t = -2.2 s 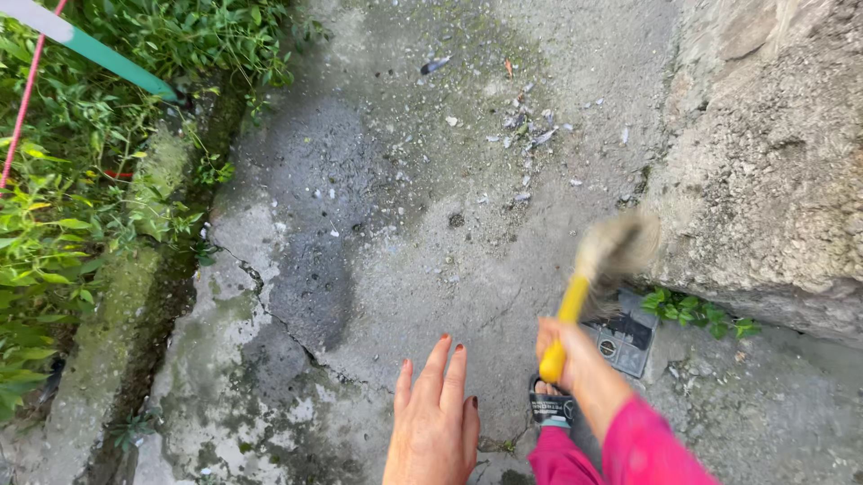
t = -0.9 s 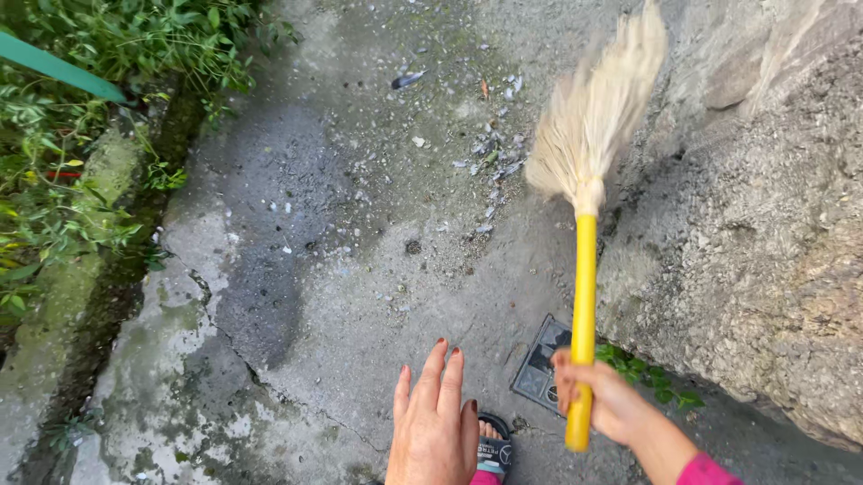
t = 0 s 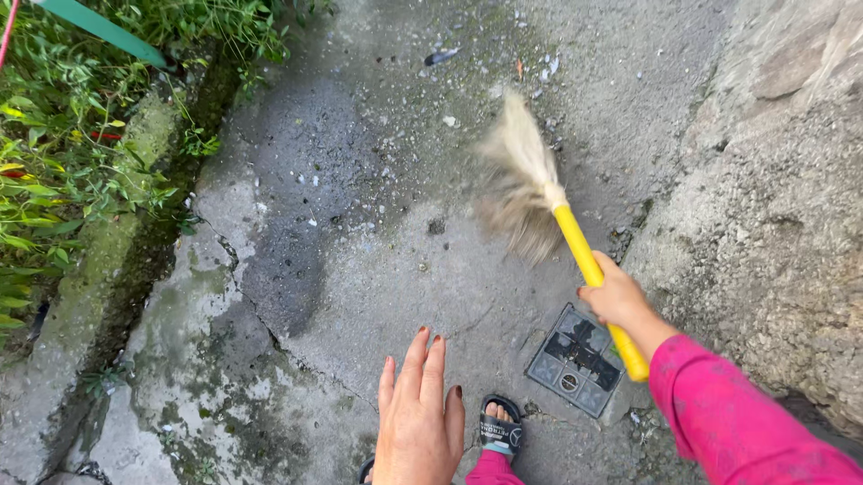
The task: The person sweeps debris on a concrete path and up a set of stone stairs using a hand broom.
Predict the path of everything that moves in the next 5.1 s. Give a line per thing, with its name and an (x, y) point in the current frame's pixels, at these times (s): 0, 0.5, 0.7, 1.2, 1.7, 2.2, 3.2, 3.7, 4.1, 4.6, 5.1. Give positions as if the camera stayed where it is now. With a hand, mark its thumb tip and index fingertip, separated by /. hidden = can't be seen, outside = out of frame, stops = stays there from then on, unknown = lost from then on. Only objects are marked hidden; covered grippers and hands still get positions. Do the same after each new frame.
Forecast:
straw hand broom with yellow handle: (561, 213) (428, 365) (473, 251) (334, 406) (386, 243) (362, 238) (259, 198) (225, 197) (257, 127) outside (355, 72)
pile of grit, feathers and leaf debris: (537, 101) (550, 112) stops
left hand: (453, 395)/(435, 342) (423, 414)/(397, 358) (405, 430)/(375, 378) (376, 444)/(340, 396) (343, 460)/(302, 417) (313, 424)/(278, 379) (143, 308)/(107, 262) (165, 263)/(132, 221) (179, 177)/(142, 130) (213, 103)/(186, 52) (225, 47)/outside
right hand: (581, 297)/(589, 258) (483, 434)/(475, 381) (495, 323)/(504, 284) (398, 468)/(386, 429) (413, 354)/(423, 297) (389, 307)/(394, 287) (277, 313)/(291, 262) (260, 257)/(264, 237) (294, 233)/(300, 184) (314, 61)/(334, 40) (375, 125)/(394, 107)

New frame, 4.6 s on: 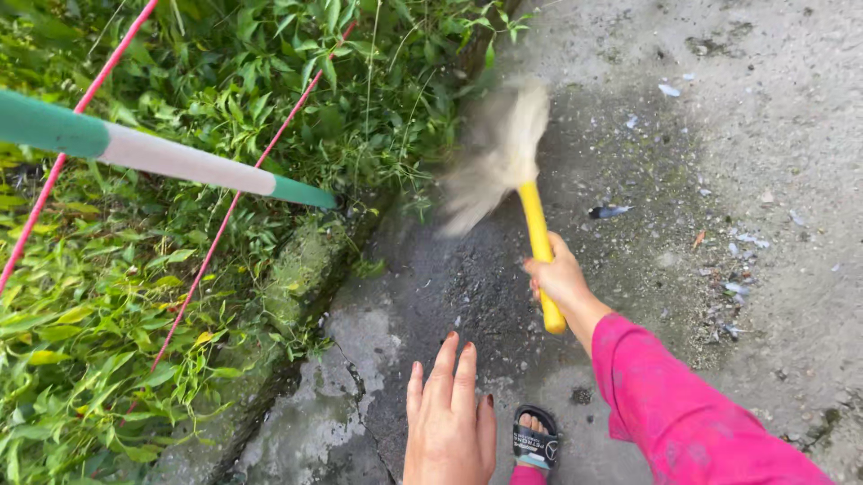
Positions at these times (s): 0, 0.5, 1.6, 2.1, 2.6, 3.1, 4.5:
straw hand broom with yellow handle: (527, 191) (553, 269) (660, 392) (639, 208) (619, 391) (744, 380) (793, 350)
left hand: (485, 406)/(464, 348) (515, 358)/(511, 296) (509, 273)/(536, 221) (506, 279)/(532, 231) (537, 262)/(567, 214) (585, 288)/(619, 246) (814, 365)/(859, 317)
right hand: (523, 269)/(539, 238) (583, 350)/(591, 314) (533, 419)/(543, 431) (555, 258)/(559, 267) (548, 383)/(548, 394) (596, 420)/(602, 433) (704, 431)/(712, 443)

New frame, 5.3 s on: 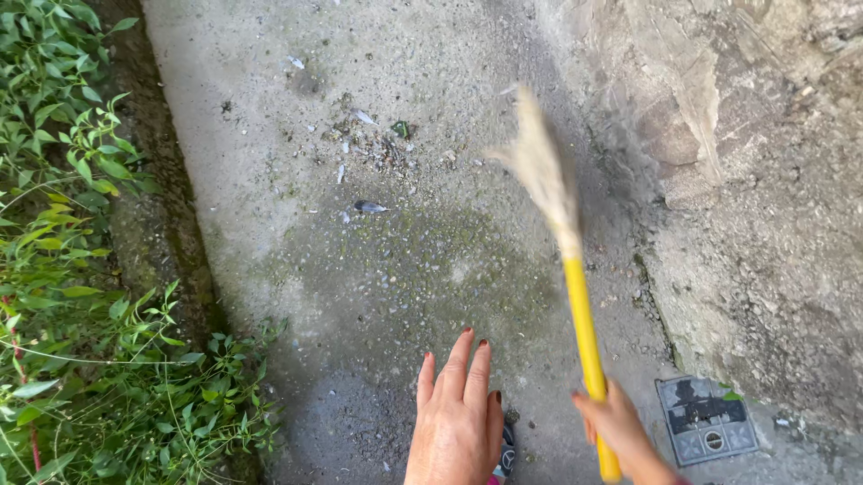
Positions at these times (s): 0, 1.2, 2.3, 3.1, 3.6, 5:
straw hand broom with yellow handle: (573, 263) (508, 174) (484, 135) (440, 119) (441, 245) (386, 168)
left hand: (490, 399)/(480, 346) (469, 259)/(458, 210) (525, 178)/(494, 139) (510, 230)/(471, 201) (492, 217)/(451, 190) (462, 246)/(420, 224)
right hand: (579, 398)/(589, 396) (520, 265)/(534, 268) (492, 195)/(503, 198) (487, 177)/(504, 179) (578, 281)/(552, 268) (483, 238)/(464, 191)

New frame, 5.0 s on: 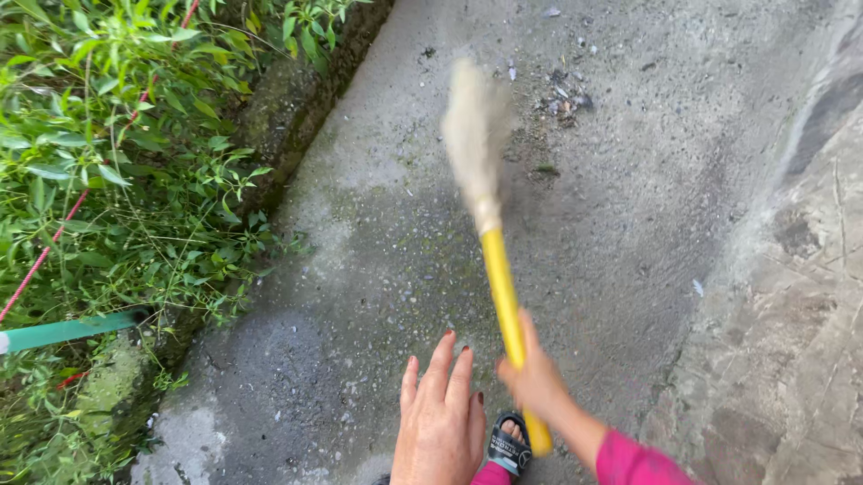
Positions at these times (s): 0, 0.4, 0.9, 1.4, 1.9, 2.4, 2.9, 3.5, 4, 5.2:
straw hand broom with yellow handle: (491, 236) (427, 316) (363, 307) (416, 162) (301, 263) (332, 190) (431, 15) (472, 81) (451, 125) (477, 61)
pile of grit, feathers and leaf debris: (560, 101) (560, 101) (560, 101) (560, 101) (560, 101) (560, 101) (560, 101) (560, 101) (560, 101) outside
left hand: (475, 400)/(463, 351) (464, 398)/(452, 349) (424, 388)/(406, 340) (355, 303)/(340, 259) (311, 254)/(297, 214) (338, 226)/(323, 181) (364, 175)/(352, 135) (409, 103)/(403, 60) (439, 25)/outside (343, 50)/(353, 12)
right hand: (504, 367)/(530, 315) (457, 381)/(458, 353) (406, 395)/(404, 357) (408, 249)/(431, 218) (332, 315)/(341, 284) (361, 286)/(372, 246) (424, 92)/(436, 70) (484, 137)/(496, 119) (483, 193)/(496, 174) (431, 94)/(436, 104)

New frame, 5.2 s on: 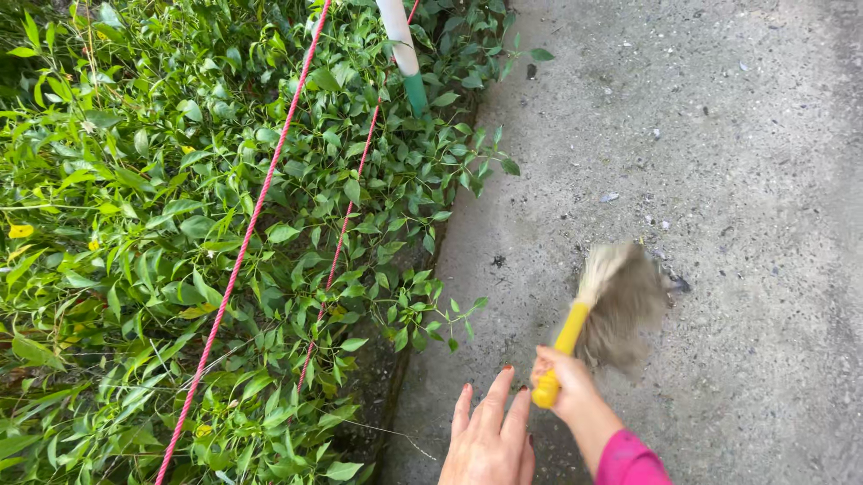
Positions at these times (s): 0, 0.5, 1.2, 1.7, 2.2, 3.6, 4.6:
straw hand broom with yellow handle: (581, 307) (617, 425) (727, 470) (724, 330) (711, 371) (847, 335) outside
pile of grit, feathers and leaf debris: (658, 273) (637, 198) (637, 198) (642, 179) (616, 181) stops
left hand: (521, 444)/(518, 395) (535, 432)/(531, 382) (567, 430)/(567, 380) (606, 451)/(612, 404) (660, 442)/(672, 392) outside outside
right hand: (540, 347)/(548, 358) (552, 415)/(556, 427) (636, 448)/(648, 463) (683, 452)/(687, 461) (651, 417)/(660, 430) (778, 391)/(793, 405) outside

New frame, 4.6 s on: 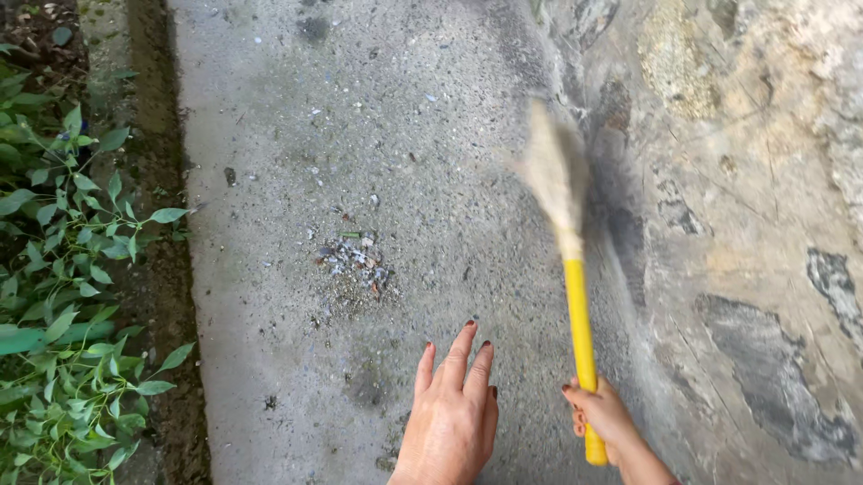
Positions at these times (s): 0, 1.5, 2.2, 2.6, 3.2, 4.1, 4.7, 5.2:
straw hand broom with yellow handle: (573, 263) (508, 290) (416, 369) (433, 282) (422, 419) (343, 349) (293, 431) (257, 374)
pile of grit, feathers and leaf debris: (353, 264) (353, 264) (353, 264) (348, 250) (341, 159) stops
left hand: (488, 395)/(482, 346) (502, 400)/(468, 364) (483, 416)/(445, 386) (489, 432)/(451, 403) (488, 424)/(445, 396) (412, 440)/(369, 416) (299, 446)/(256, 426) (291, 433)/(247, 412)
right hand: (567, 385)/(576, 390) (504, 355)/(523, 361) (554, 445)/(517, 407) (496, 304)/(474, 281) (477, 440)/(453, 427) (398, 383)/(384, 354) (363, 434)/(351, 413) (332, 418)/(322, 393)

